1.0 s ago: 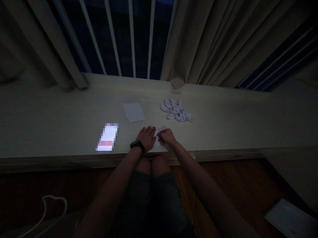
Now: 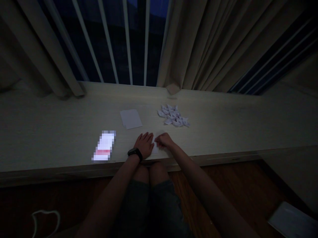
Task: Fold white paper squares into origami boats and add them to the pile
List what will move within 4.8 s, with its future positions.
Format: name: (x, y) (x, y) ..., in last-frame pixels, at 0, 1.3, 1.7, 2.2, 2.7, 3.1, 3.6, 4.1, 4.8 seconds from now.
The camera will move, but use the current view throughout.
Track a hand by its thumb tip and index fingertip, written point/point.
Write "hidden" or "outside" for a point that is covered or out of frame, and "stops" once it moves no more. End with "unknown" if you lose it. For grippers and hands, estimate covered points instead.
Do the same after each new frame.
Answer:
white paper sheet with folds: (154, 147) (154, 142) (146, 142) (146, 144) (150, 140) (152, 140) (144, 135) (151, 142) (153, 145)
left hand: (154, 144)/(155, 135) (151, 143)/(155, 137) (139, 134)/(139, 133) (141, 138)/(140, 138) unknown
right hand: (156, 140)/(157, 143) (153, 143)/(156, 135) (154, 141)/(158, 134) (146, 152)/(149, 142) (150, 145)/(154, 137) (152, 145)/(154, 138) (152, 146)/(154, 134) (159, 144)/(154, 141) (160, 148)/(155, 142)

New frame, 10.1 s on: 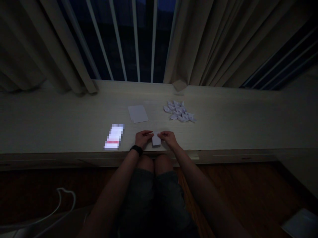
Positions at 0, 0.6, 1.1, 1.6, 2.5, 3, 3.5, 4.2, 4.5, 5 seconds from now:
left hand: (155, 135)/(153, 133) (153, 133)/(151, 131) (152, 134)/(151, 132) (156, 141)/(157, 138) stops
right hand: (159, 135)/(159, 136) (158, 138)/(159, 137) (160, 137)/(158, 132) (159, 139)/(156, 136) (158, 132)/(159, 135) (159, 134)/(160, 137) (162, 141)/(162, 144) (159, 132)/(160, 134) (158, 131)/(159, 133) (161, 140)/(162, 143)

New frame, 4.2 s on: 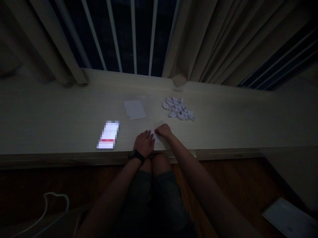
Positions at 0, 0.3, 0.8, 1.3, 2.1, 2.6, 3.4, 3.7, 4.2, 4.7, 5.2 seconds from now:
white paper sheet with folds: (155, 138) (154, 137) (155, 139) (154, 140) (152, 141) (153, 142) (153, 141) (152, 142) (151, 142) (151, 141) (146, 140)
left hand: (154, 140)/(155, 135) (154, 140)/(155, 135) (154, 140)/(155, 136) (154, 142)/(154, 132) (147, 135)/(147, 132) (149, 135)/(149, 134) (150, 138)/(149, 134) (149, 138)/(149, 135) (149, 136)/(148, 136) (148, 135)/(148, 134) (143, 132)/(145, 132)
right hand: (157, 131)/(158, 133) (157, 129)/(158, 131) (160, 139)/(161, 142) (162, 140)/(162, 144) (151, 147)/(155, 139) (159, 139)/(157, 140) (155, 140)/(155, 139) (156, 140)/(157, 142) unknown

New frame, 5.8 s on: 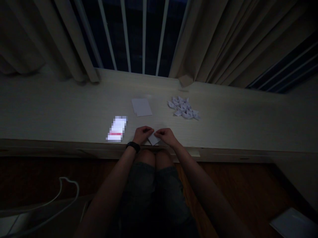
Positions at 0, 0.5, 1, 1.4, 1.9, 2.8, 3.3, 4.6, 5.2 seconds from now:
white paper sheet with folds: (154, 138) (160, 138) (160, 138) (161, 138) (161, 138) (158, 140) (160, 139) (156, 141) (155, 137)
left hand: (154, 131)/(153, 131) (157, 135)/(156, 134) (157, 135)/(156, 136) (157, 135)/(157, 135) (157, 132)/(156, 133) (156, 137)/(154, 136) (156, 137)/(154, 136) (158, 139)/(155, 138) (154, 132)/(154, 132)
right hand: (155, 134)/(154, 135) (162, 130)/(161, 131) (164, 133)/(164, 133) (167, 133)/(166, 133) (166, 132)/(167, 131) (159, 134)/(160, 133) (167, 132)/(168, 131) (162, 143)/(161, 142) (160, 133)/(161, 133)

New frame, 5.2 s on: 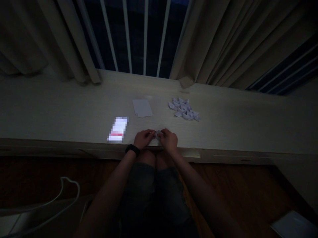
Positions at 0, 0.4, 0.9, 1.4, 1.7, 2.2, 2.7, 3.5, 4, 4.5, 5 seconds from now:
right hand: (160, 133)/(161, 133) (157, 135)/(158, 137) (164, 135)/(164, 134) (165, 134)/(165, 132) (161, 134)/(164, 130) (164, 139)/(160, 133) (163, 141)/(158, 136) stops

